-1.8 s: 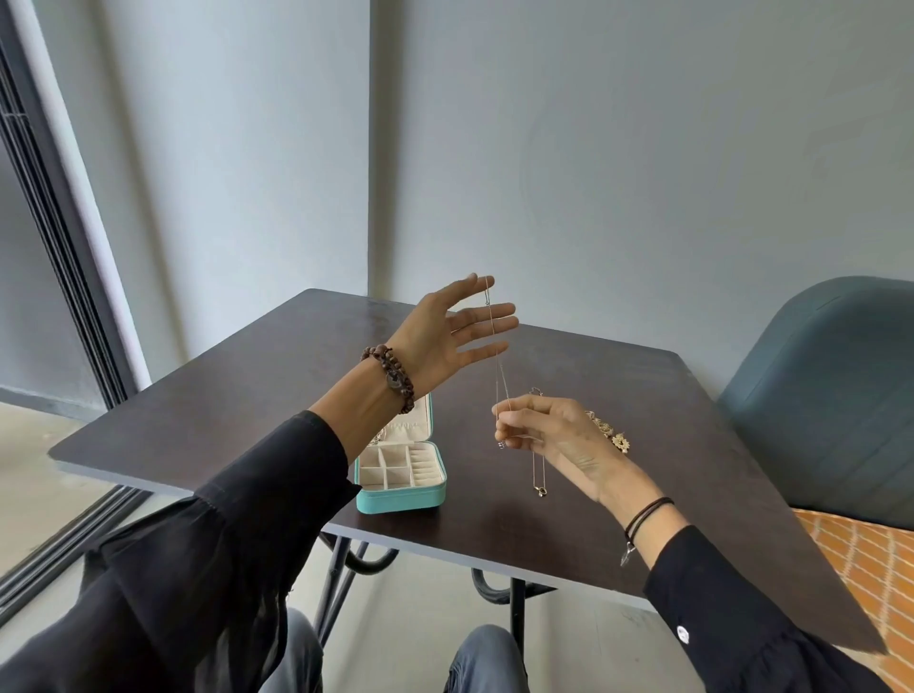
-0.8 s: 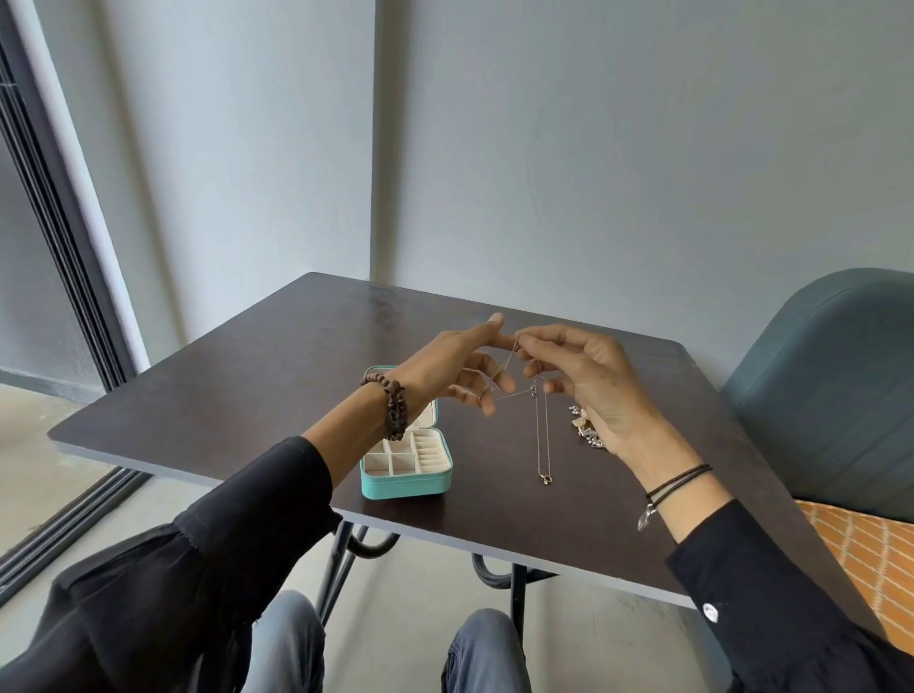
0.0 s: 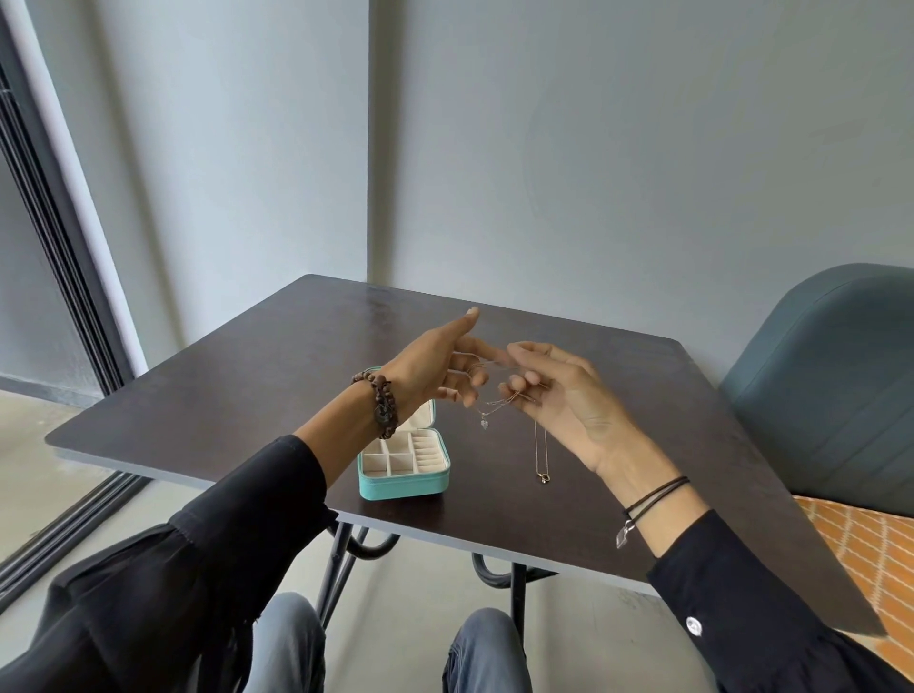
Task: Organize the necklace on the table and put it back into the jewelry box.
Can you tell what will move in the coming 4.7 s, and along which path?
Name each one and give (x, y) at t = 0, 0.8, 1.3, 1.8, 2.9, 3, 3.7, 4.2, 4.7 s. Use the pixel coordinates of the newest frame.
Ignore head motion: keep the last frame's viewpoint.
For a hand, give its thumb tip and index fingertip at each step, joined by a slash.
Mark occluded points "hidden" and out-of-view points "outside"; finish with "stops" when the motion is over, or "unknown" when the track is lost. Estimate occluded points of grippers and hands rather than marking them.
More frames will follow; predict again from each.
silver pendant necklace: (496, 400) (481, 413) (444, 417) (397, 386) (396, 403) (395, 402) (400, 396) stops
left hand: (479, 310)/(510, 367) (495, 354)/(489, 371) (456, 358)/(438, 383) (352, 369)/(359, 388) (363, 376)/(368, 384) (363, 377)/(366, 384) (363, 380)/(365, 378) stops
right hand: (510, 352)/(511, 350) (497, 363)/(491, 375) (461, 364)/(447, 375) (408, 343)/(403, 358) (395, 365)/(394, 383) (394, 363)/(393, 381) (404, 370)/(407, 371) (404, 363)/(410, 365) (411, 378)/(402, 364)

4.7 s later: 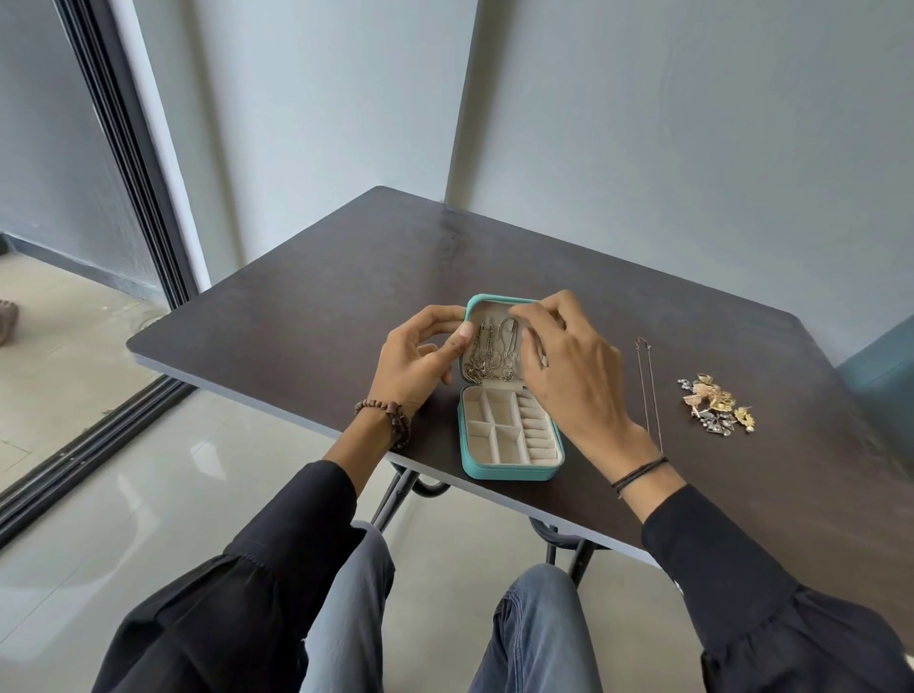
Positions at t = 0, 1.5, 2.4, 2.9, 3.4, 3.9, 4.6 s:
teal jewelry box: (508, 390) (505, 390) (503, 391) (506, 393) (507, 394) (529, 396) (529, 396)
left hand: (469, 329)/(466, 317) (463, 324)/(460, 325) (458, 323)/(457, 329) (459, 324)/(458, 326) (454, 331)/(450, 327) (509, 328)/(513, 311) (628, 350)/(625, 343)
right hand: (528, 332)/(519, 313) (525, 366)/(529, 337) (534, 376)/(527, 350) (536, 385)/(523, 354) (546, 384)/(525, 359) (581, 363)/(578, 345) (676, 364)/(673, 353)

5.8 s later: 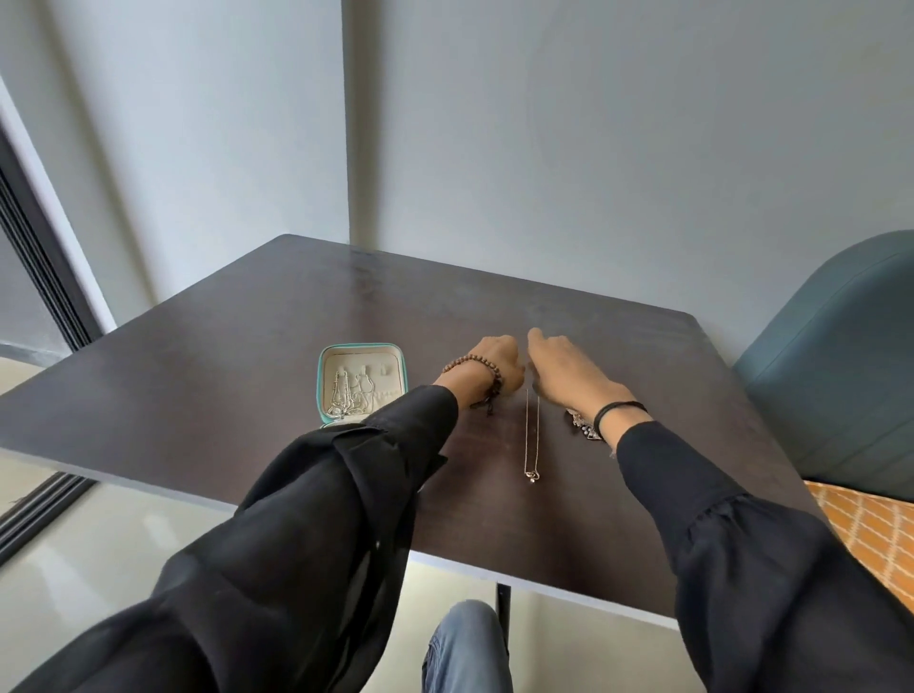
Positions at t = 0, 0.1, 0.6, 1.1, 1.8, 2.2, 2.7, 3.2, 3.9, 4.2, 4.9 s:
gold pendant necklace: (533, 426) (532, 426) (526, 456) (533, 453) (494, 382) (488, 389) (491, 419) (468, 428) (472, 415) (493, 385) (445, 429)
left hand: (516, 366)/(510, 371) (517, 362)/(513, 366) (519, 337)/(523, 365) (507, 266)/(541, 314) (469, 204)/(501, 226) (411, 238)/(428, 255) (493, 295)/(517, 358) (491, 270)/(516, 351) (469, 282)/(501, 356) (468, 306)/(484, 377) (480, 321)/(467, 354)
right hand: (542, 366)/(539, 358) (531, 362)/(537, 358) (539, 348)/(531, 346) (557, 342)/(534, 360) (529, 411)/(521, 416) (542, 397)/(534, 398) (508, 325)/(502, 333) (517, 325)/(501, 346) (531, 332)/(517, 316) (555, 321)/(547, 311) (501, 349)/(490, 356)

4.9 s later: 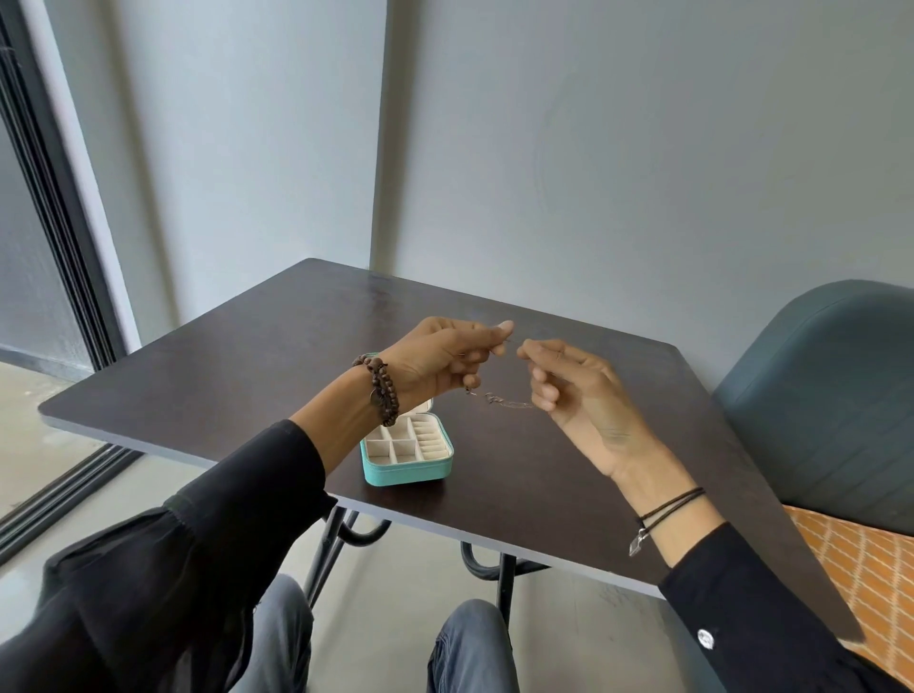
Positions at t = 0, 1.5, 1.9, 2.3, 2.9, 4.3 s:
gold pendant necklace: (500, 397) (411, 377) (412, 376) (417, 379) (419, 383) (416, 374)
teal jewelry box: (406, 433) (405, 420) (403, 420) (401, 418) (402, 417) (397, 404)
left hand: (512, 330)/(501, 355) (350, 366)/(347, 374) (372, 358)/(371, 374) (370, 357)/(371, 368) (368, 359)/(370, 365) (363, 359)/(363, 351)
right hand: (528, 351)/(518, 357) (412, 320)/(412, 335) (417, 324)/(414, 334) (423, 328)/(421, 343) (427, 357)/(425, 361) (433, 363)/(435, 363)

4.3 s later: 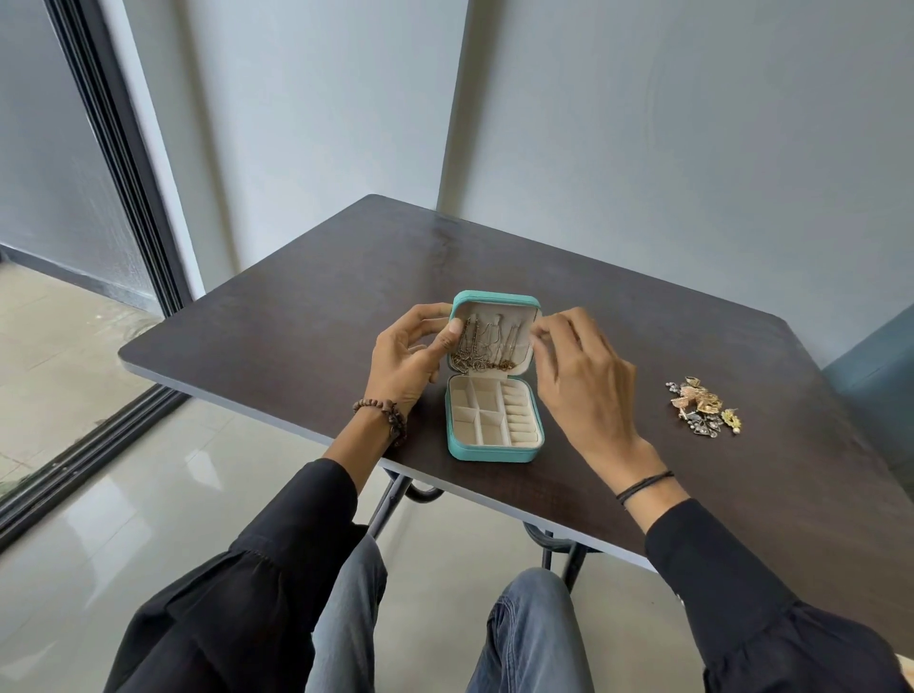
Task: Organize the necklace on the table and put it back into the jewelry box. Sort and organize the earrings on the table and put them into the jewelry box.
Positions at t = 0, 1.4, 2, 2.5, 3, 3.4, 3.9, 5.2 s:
gold pendant necklace: (511, 343) (490, 340) stops
teal jewelry box: (493, 377) (488, 378) (470, 367) stops
left hand: (455, 322)/(453, 312) (448, 320)/(445, 324) (432, 344)/(429, 327) (430, 345)/(430, 329) (505, 343)/(511, 329) (652, 391)/(657, 381) (711, 418)/(707, 394) (706, 410)/(714, 396)
right hand: (538, 334)/(540, 333) (525, 374)/(528, 361) (506, 368)/(502, 378) (507, 364)/(502, 369) (556, 364)/(553, 374) (671, 399)/(670, 400) (732, 415)/(735, 411) (713, 413)/(719, 396)

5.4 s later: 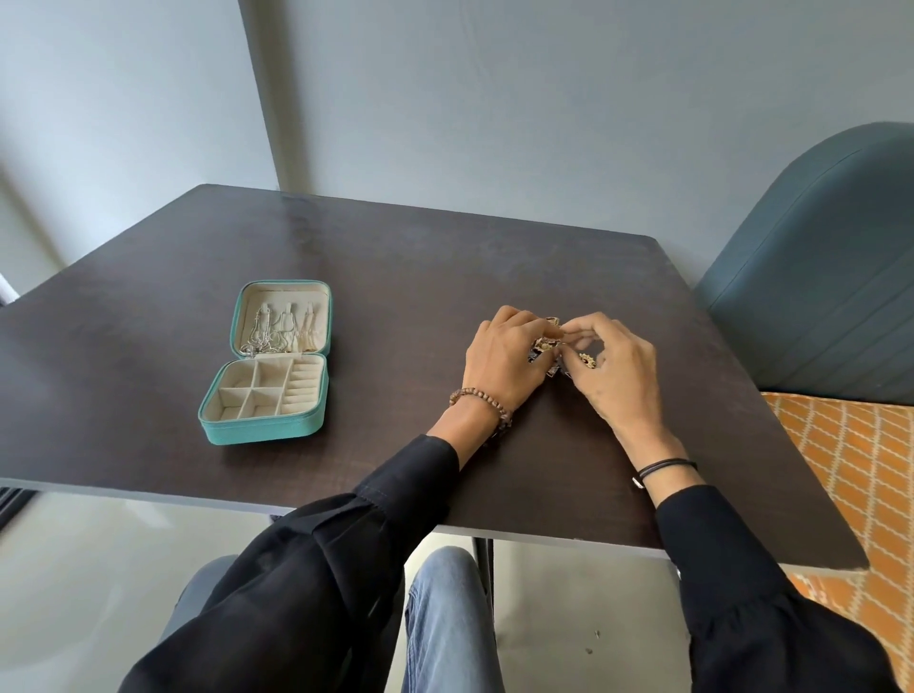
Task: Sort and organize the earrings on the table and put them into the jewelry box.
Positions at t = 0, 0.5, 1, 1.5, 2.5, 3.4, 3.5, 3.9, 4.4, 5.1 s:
small gold earring: hidden (559, 325) (506, 329) (439, 353) (314, 357) (297, 384) (296, 385) (293, 383) (302, 377) (302, 377)
left hand: (554, 347)/(558, 334) (556, 327)/(554, 325) (509, 341)/(511, 343) (452, 363)/(442, 361) (306, 370)/(303, 360) (252, 407)/(240, 374) (254, 408)/(242, 373) (255, 407)/(241, 376) (256, 395)/(253, 374) (484, 359)/(489, 347)
right hand: (567, 352)/(566, 333) (569, 334)/(570, 322) (514, 337)/(527, 320) (438, 370)/(451, 352) (320, 372)/(312, 350) (304, 391)/(294, 377) (301, 388)/(293, 376) (310, 393)/(296, 386) (316, 389)/(309, 383) (528, 351)/(524, 344)

